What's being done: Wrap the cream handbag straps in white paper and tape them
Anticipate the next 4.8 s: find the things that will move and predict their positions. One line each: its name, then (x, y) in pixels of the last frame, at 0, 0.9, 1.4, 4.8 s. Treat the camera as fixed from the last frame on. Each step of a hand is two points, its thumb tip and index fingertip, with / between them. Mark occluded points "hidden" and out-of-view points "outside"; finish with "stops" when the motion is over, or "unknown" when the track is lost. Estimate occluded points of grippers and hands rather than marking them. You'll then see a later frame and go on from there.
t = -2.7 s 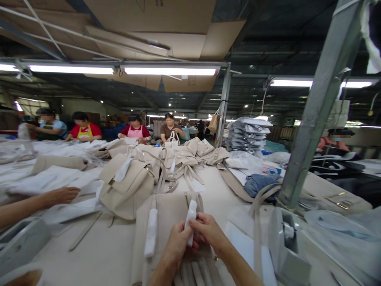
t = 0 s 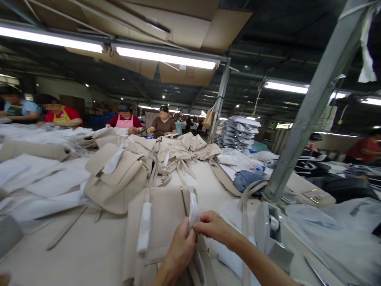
cream handbag with wrapped straps: (166, 230) (163, 229) (164, 230) outside
left hand: (197, 227)/(198, 230) (195, 217)/(197, 225) (194, 217)/(195, 217) (112, 163)/(111, 153)
right hand: (198, 230)/(199, 237) (196, 232)/(198, 230) (196, 232)/(194, 235) (201, 196)/(193, 196)

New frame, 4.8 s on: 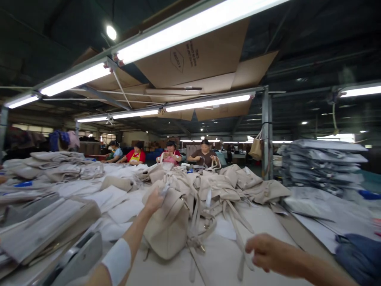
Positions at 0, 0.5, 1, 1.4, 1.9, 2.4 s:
cream flap handbag: (167, 222) (169, 221) (172, 220) (185, 222) (193, 240) (193, 240)
thin white tissue sheet: (164, 191) (172, 206) (185, 232) (210, 273) outside outside
right hand: (260, 262)/(248, 259) outside outside outside outside outside

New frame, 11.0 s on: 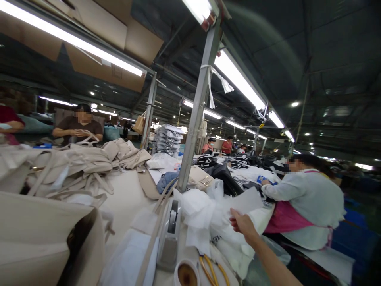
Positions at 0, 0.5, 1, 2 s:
cream flap handbag: (48, 242) (48, 242) (48, 242) outside
pile of white wrapping sheets: (229, 218) (195, 222) stops

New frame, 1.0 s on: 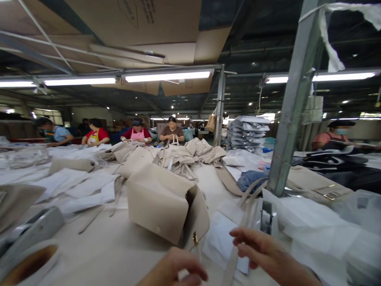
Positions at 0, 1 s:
cream flap handbag: (166, 205) (155, 199)
left hand: (185, 261)/(189, 269) (133, 196)/(142, 192)
right hand: (238, 248)/(232, 237) (194, 200)/(196, 196)

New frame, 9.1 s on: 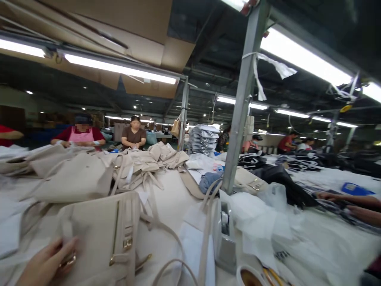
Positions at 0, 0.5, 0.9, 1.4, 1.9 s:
cream flap handbag: hidden hidden hidden (86, 242) (90, 234)
white paper square: hidden hidden (212, 185) (70, 278) (48, 263)

